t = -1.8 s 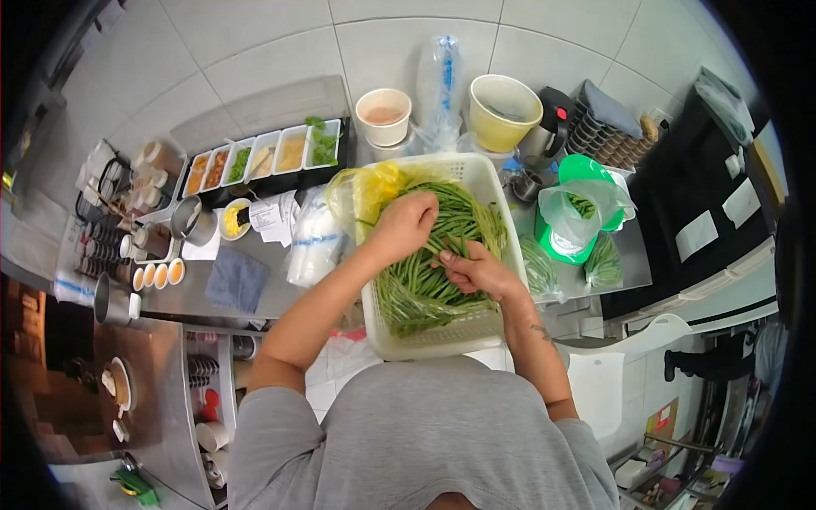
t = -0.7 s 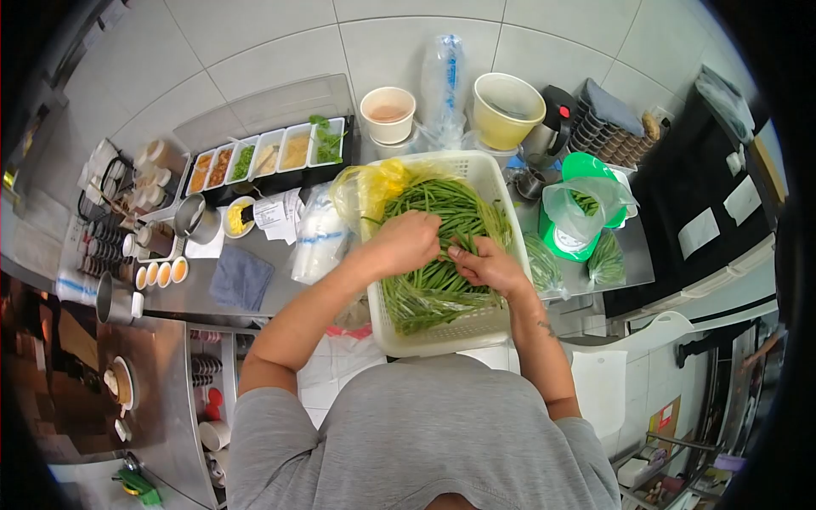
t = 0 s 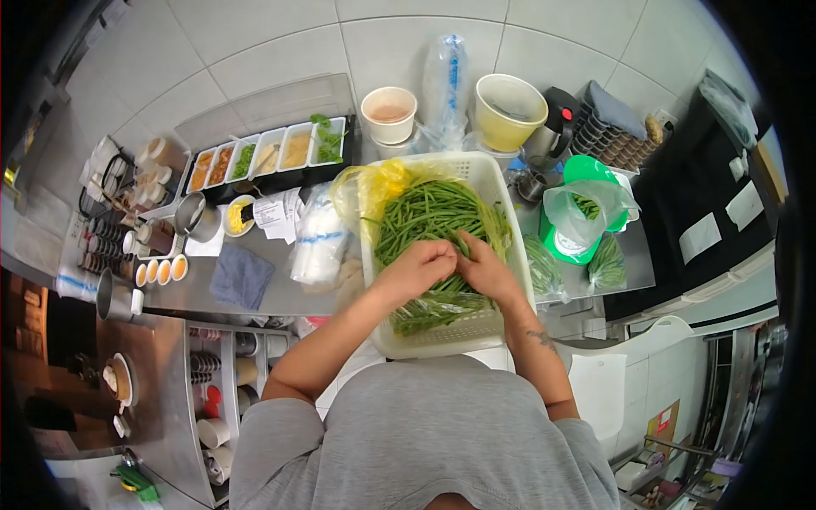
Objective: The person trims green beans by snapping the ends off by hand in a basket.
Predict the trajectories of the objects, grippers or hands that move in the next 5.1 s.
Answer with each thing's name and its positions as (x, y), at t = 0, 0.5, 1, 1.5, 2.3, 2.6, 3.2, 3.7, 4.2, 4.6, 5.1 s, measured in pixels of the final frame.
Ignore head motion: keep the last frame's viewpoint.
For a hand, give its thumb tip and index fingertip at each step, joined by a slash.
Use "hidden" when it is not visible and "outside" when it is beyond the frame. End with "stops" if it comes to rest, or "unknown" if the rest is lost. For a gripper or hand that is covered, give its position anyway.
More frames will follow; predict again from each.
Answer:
bunch of long green beans: (462, 249) (458, 249) (471, 225) (474, 222) (471, 222) (463, 226) (467, 225) (474, 220) (480, 207) (502, 218) (538, 241)
left hand: (450, 259)/(447, 260) (468, 287)/(463, 291) (445, 258)/(441, 261) (420, 235)/(411, 239) (447, 234)/(443, 233) (419, 204)/(416, 208) (443, 235)/(439, 239) (441, 242)/(443, 248) (446, 252)/(446, 257) (449, 228)/(456, 237) (452, 266)/(448, 257)
right hand: (448, 253)/(448, 237) (446, 249)/(454, 238) (488, 191)/(471, 200) (486, 194)/(468, 185) (476, 198)/(462, 196) (461, 207)/(447, 207) (474, 204)/(457, 205) (490, 196)/(475, 197) (485, 180)/(474, 186) (507, 196)/(494, 205) (526, 222)/(518, 240)

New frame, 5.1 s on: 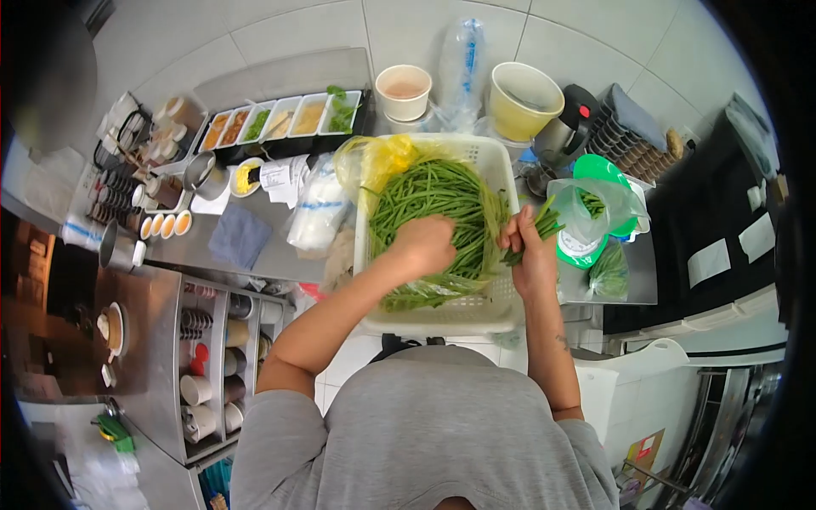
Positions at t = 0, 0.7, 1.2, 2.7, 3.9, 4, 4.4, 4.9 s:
bunch of long green beans: (535, 229) (470, 224) (470, 226) (471, 209) (479, 199) (481, 198) (482, 203) (471, 213)
left hand: (445, 246)/(443, 237) (421, 191)/(432, 178) (424, 214)/(434, 208) (401, 203)/(410, 215) (439, 217)/(439, 225) (439, 218)/(438, 227) (418, 200)/(414, 202) (439, 212)/(435, 207)
right hand: (525, 209)/(515, 226) (446, 225)/(434, 224) (450, 228)/(438, 229) (467, 198)/(454, 204) (487, 182)/(475, 183) (488, 181)/(477, 182) (493, 181)/(481, 185) (477, 202)/(458, 182)

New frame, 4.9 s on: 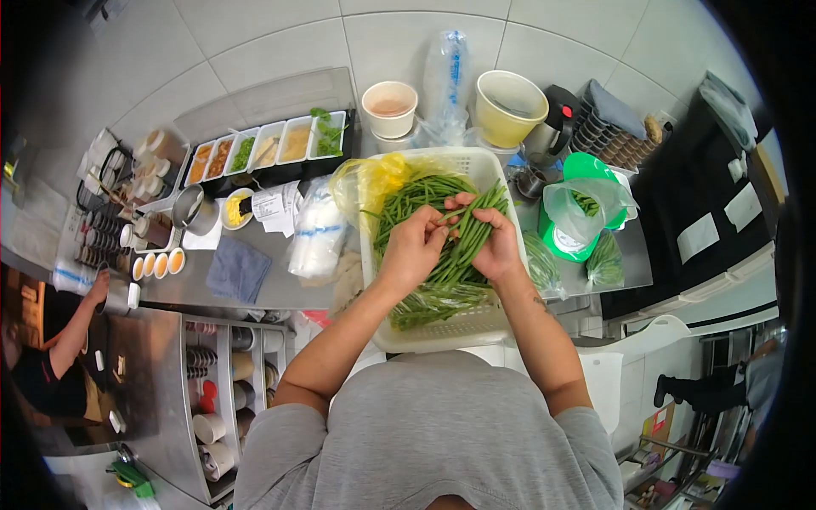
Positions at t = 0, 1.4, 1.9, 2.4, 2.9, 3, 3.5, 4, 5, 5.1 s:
bunch of long green beans: (476, 227) (473, 245) (484, 226) (483, 229) (516, 216) (524, 216) (468, 236) (471, 241) (492, 236) (479, 236)
left hand: (445, 229)/(440, 225) (439, 214)/(437, 226) (468, 250)/(462, 249) (464, 236)/(471, 217) (457, 256)/(462, 247) (488, 294)/(489, 283) (434, 227)/(429, 228) (418, 220)/(420, 214) (400, 226)/(390, 220) (405, 226)/(394, 222)
right hand: (480, 215)/(460, 198) (447, 226)/(440, 231) (489, 195)/(478, 198) (485, 200)/(473, 206) (523, 187)/(518, 181) (527, 186)/(521, 182) (440, 223)/(434, 223) (441, 233)/(434, 233) (473, 225)/(462, 222) (453, 228)/(445, 224)

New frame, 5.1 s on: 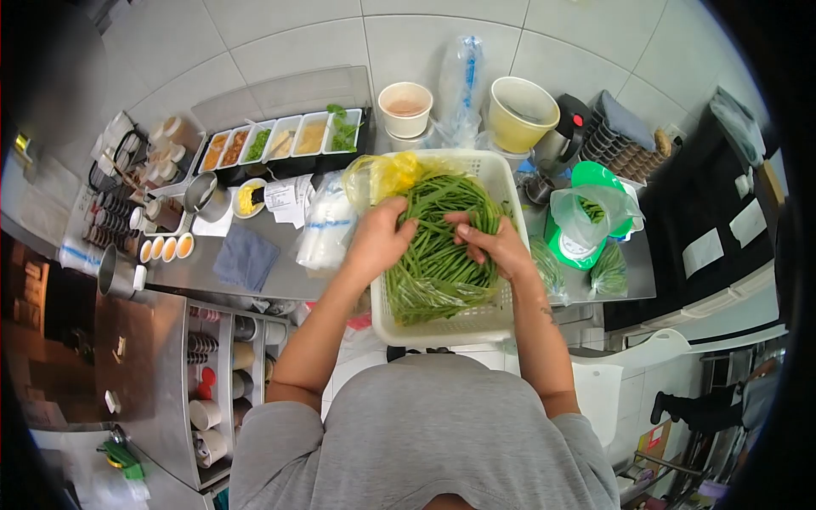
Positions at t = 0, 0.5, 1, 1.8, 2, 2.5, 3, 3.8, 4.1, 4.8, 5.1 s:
bunch of long green beans: (486, 235) (479, 230) (471, 230) (478, 236) (481, 235) (496, 224) (496, 219) (515, 213) (473, 229) (467, 234) (481, 228)
left hand: (415, 221)/(403, 217) (446, 231)/(432, 232) (434, 201)/(436, 203) (431, 203)/(434, 206) (438, 194)/(429, 192) (467, 245)/(463, 250) (448, 230)/(449, 231) (442, 237)/(429, 231) (441, 202)/(432, 205) (430, 204)/(425, 202) (436, 188)/(439, 200)
right hand: (461, 226)/(454, 222) (451, 215)/(449, 215) (443, 215)/(440, 218) (453, 235)/(448, 236) (458, 228)/(451, 230) (499, 197)/(486, 198) (498, 196)/(487, 198) (507, 193)/(500, 201) (442, 225)/(442, 222) (440, 234)/(437, 236) (458, 219)/(454, 222)

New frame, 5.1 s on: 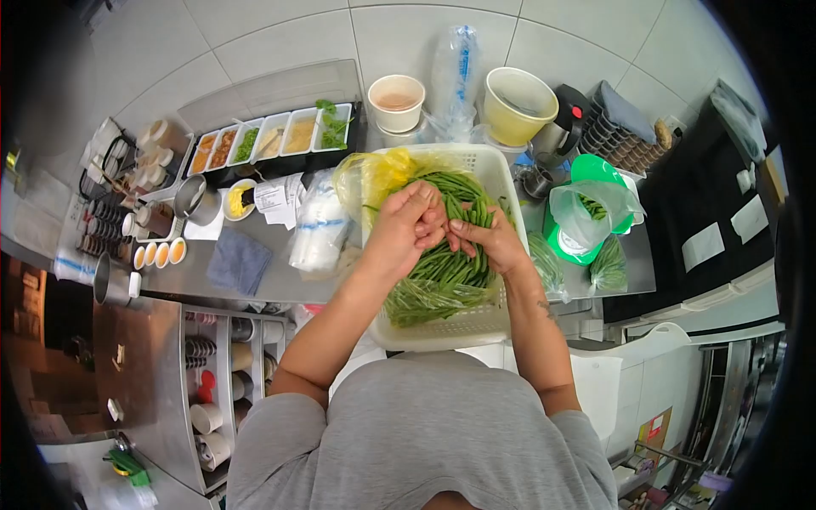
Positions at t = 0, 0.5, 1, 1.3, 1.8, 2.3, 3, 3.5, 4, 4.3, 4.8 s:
bunch of long green beans: (478, 229) (494, 220) (499, 219) (488, 232) (513, 216) (475, 230) (486, 228) (491, 231) (519, 221) (518, 218) (486, 223)
left hand: (430, 190)/(433, 203) (473, 238)/(469, 244) (455, 249)/(447, 257) (425, 199)/(418, 215) (434, 238)/(429, 232) (437, 208)/(433, 206) (448, 253)/(442, 259) (445, 214)/(441, 229) (461, 241)/(457, 225) (428, 225)/(421, 223) (442, 221)/(433, 216)
right hand: (453, 220)/(450, 223) (494, 199)/(482, 202) (491, 193)/(482, 200) (481, 217)/(472, 221) (500, 192)/(493, 188) (443, 233)/(443, 224) (461, 217)/(464, 211) (484, 235)/(485, 222) (532, 189)/(524, 198) (506, 201)/(499, 202) (465, 203)/(463, 205)

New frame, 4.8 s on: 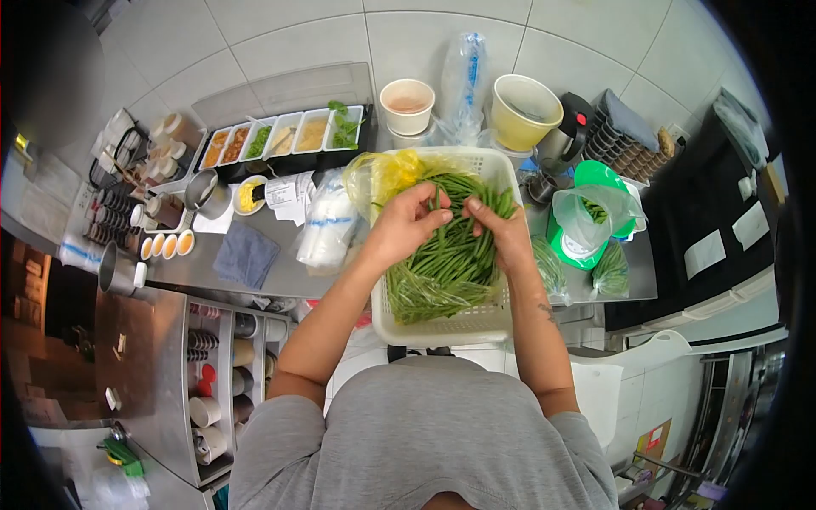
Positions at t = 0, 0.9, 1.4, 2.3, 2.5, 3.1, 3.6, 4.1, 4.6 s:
bunch of long green beans: (491, 222) (486, 230) (490, 226) (496, 231) (508, 222) (500, 218) (509, 217) (525, 215) (491, 222)
left hand: (449, 218)/(440, 213) (442, 209)/(439, 205) (435, 203)/(435, 201) (432, 209)/(437, 217) (455, 232)/(458, 238) (450, 237)/(446, 248) (466, 233)/(462, 233) (443, 248)/(439, 233) (450, 223)/(445, 218)
right hand: (471, 202)/(469, 203) (457, 227)/(457, 229) (465, 215)/(463, 216) (497, 210)/(484, 210) (523, 200)/(506, 200) (507, 194)/(494, 191) (527, 182)/(512, 183) (517, 201)/(513, 193) (467, 208)/(467, 202)

